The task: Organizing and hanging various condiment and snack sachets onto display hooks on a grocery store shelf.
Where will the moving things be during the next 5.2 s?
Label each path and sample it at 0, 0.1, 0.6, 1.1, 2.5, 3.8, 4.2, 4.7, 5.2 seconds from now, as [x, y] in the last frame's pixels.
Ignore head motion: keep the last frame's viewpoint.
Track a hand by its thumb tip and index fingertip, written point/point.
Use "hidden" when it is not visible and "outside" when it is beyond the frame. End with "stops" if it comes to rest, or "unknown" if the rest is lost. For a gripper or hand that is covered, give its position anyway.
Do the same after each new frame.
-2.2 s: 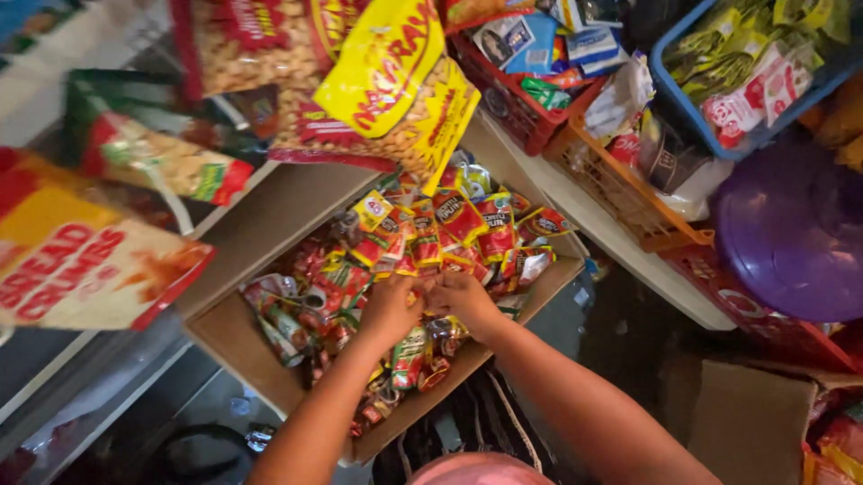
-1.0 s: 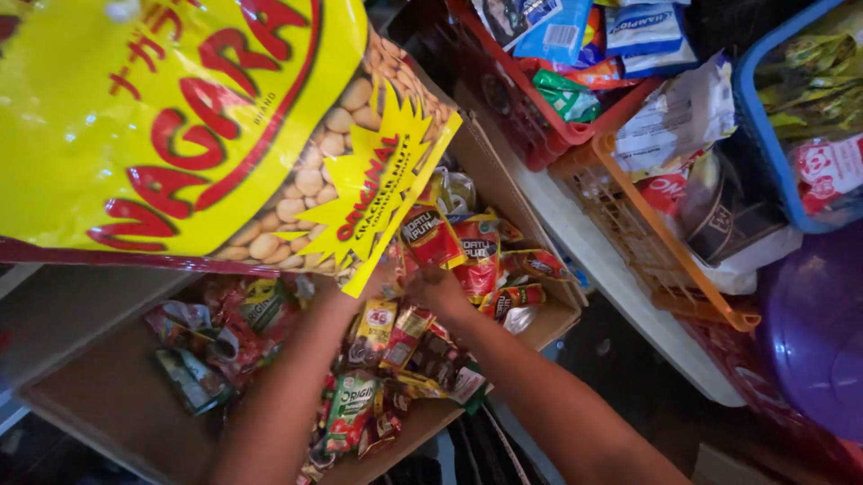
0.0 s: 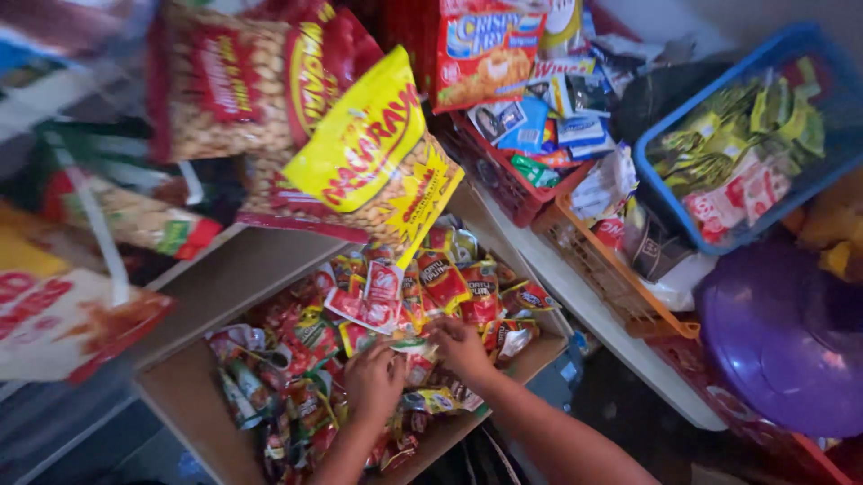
left hand: [400, 357]/[394, 350] [386, 362]/[380, 359] [235, 442]/[249, 420] unknown
right hand: [433, 332]/[426, 331] [424, 329]/[423, 322] [283, 390]/[272, 381] unknown

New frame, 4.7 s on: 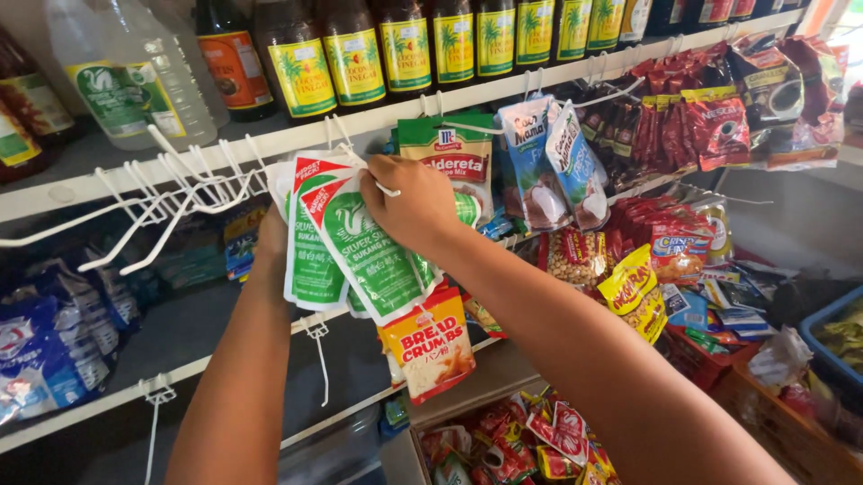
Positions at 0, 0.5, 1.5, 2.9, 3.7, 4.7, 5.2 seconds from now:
green Silver Swan vinegar pouch: [367, 245] [358, 252] [369, 245] [437, 376] [484, 470] [383, 439] outside
bunch of green vinegar pouches with wire hook: [351, 226] [352, 233] [356, 229] [412, 356] [458, 446] [394, 423] outside
left hand: [287, 188]/[309, 187] [320, 188]/[336, 194] [317, 189]/[334, 181] [368, 296]/[385, 283] [406, 413]/[409, 396] [344, 401]/[366, 393] outside
right hand: [363, 173]/[378, 181] [356, 177]/[377, 192] [348, 170]/[367, 184] [398, 288]/[424, 296] [440, 404]/[457, 405] [370, 371]/[383, 373] [395, 436]/[409, 425]

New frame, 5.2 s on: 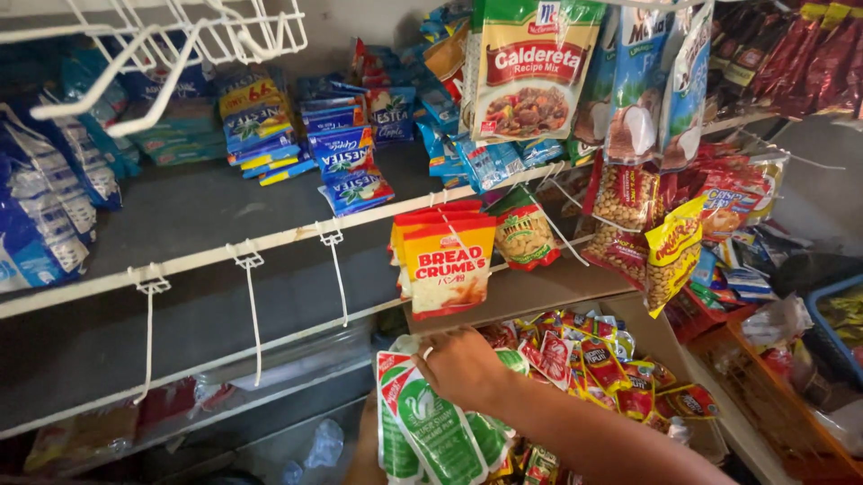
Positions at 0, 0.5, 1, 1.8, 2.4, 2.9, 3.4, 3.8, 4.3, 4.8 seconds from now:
green Silver Swan vinegar pouch: [431, 424] [462, 428] [462, 442] [434, 375] [420, 289] [421, 268] [436, 265] [432, 264] [419, 280] [413, 282]
bunch of green vinegar pouches with wire hook: [431, 404] [442, 409] [433, 401] [412, 327] [391, 254] [390, 250] [391, 251] [392, 254] [398, 250] [400, 250]
white wire display hook: [337, 269] [337, 269] [337, 269] [337, 269] [337, 269] [337, 291] [333, 294] [338, 303] [331, 298] [317, 284]
left hand: [382, 406]/[403, 395] [403, 400]/[419, 387] [434, 435]/[433, 416] [403, 338]/[399, 332] [361, 252]/[367, 245] [349, 240]/[362, 233] [374, 232]/[372, 224] [361, 234]/[370, 223] [373, 219]/[372, 224] [373, 221]/[376, 225]
right hand: [416, 362]/[429, 353] [446, 367]/[448, 360] [452, 374]/[449, 390] [433, 322]/[435, 332] [421, 231]/[419, 241] [419, 213]/[416, 211] [421, 203]/[432, 215] [413, 188]/[426, 196] [413, 234]/[425, 236] [402, 230]/[410, 227]

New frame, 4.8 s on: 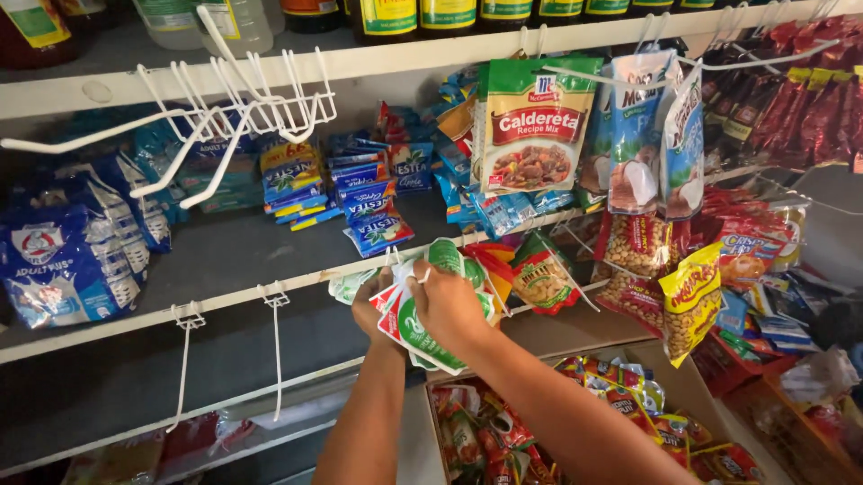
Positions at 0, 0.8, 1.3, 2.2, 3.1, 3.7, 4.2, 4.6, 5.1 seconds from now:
green Silver Swan vinegar pouch: [425, 331] [402, 353] [403, 356] [411, 369] stops
bunch of green vinegar pouches with wire hook: [415, 299] [421, 310] [422, 313] [414, 330] [411, 340] stops
green Del Monte tomato sauce pouch: hidden hidden hidden hidden hidden outside outside outside [579, 478]
white wire display hook: [330, 336] [313, 317] stops
left hand: [387, 272]/[390, 276] [394, 269]/[391, 265] [394, 273]/[389, 270] [346, 341]/[352, 341] outside outside outside outside [559, 471]/[552, 471]
right hand: [410, 281]/[418, 279] [416, 325]/[422, 319] [421, 327]/[430, 327] [417, 351]/[425, 353] outside/[547, 484] outside outside outside [610, 477]/[598, 474]

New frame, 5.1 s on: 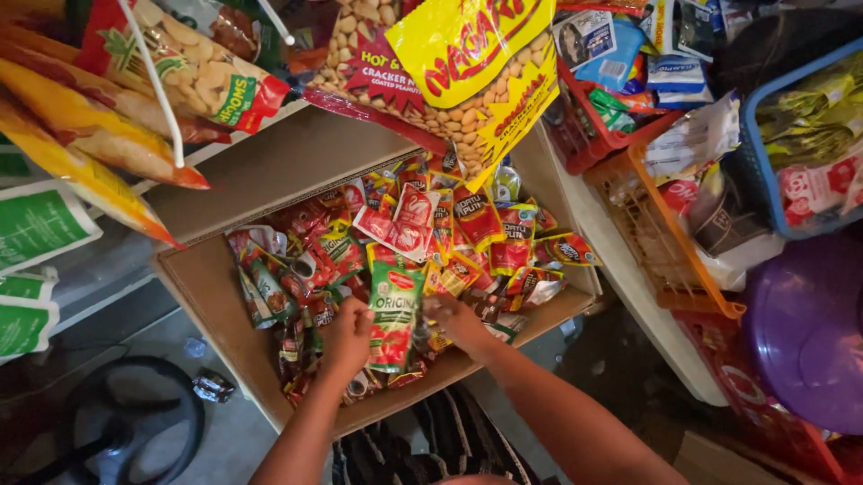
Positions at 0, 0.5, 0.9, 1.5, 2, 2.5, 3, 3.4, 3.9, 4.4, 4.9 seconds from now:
green Del Monte tomato sauce pouch: [392, 317] [450, 325] [461, 328] [385, 324] outside hidden hidden hidden hidden hidden hidden
left hand: [371, 312]/[366, 312] [403, 309]/[402, 305] [450, 340]/[438, 323] [380, 341]/[362, 317] unknown
right hand: [428, 309]/[423, 301] [450, 296]/[454, 292] [462, 301]/[458, 297] [408, 269]/[402, 269] outside unknown

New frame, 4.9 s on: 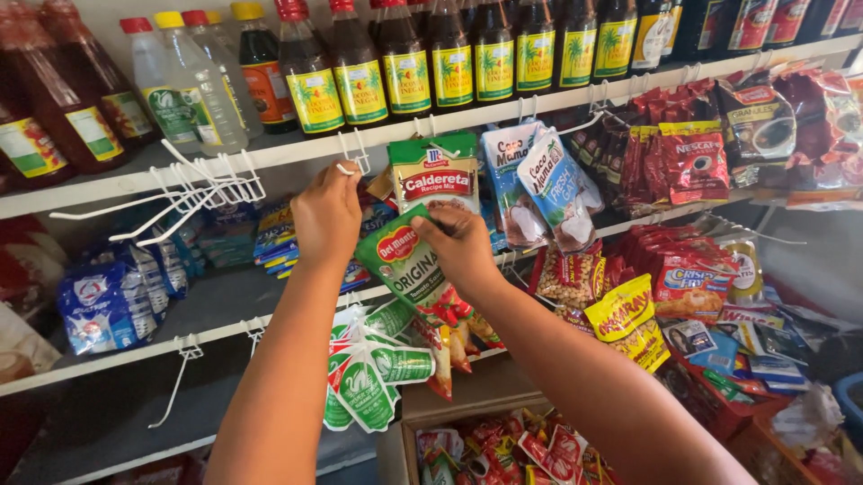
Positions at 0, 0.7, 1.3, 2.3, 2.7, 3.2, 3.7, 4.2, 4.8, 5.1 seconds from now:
green Del Monte tomato sauce pouch: [413, 268] [387, 281] [379, 264] [369, 268] [371, 268] [371, 251] [363, 229] [370, 214] [386, 253] [386, 253]
left hand: [356, 173]/[352, 171] [362, 225]/[352, 224] [335, 213]/[335, 210] [337, 197]/[344, 201] [339, 198]/[348, 201] [350, 193]/[355, 200] [345, 177]/[348, 185] [359, 188]/[355, 189] [456, 318]/[457, 315] [548, 428]/[550, 422]
right hand: [415, 222]/[415, 230] [384, 221]/[382, 231] [405, 188]/[400, 185] [350, 189]/[347, 185] [353, 190]/[350, 192] [379, 214]/[367, 189] [371, 229]/[359, 188] [381, 238]/[363, 193] [457, 358]/[449, 343] [547, 455]/[547, 450]

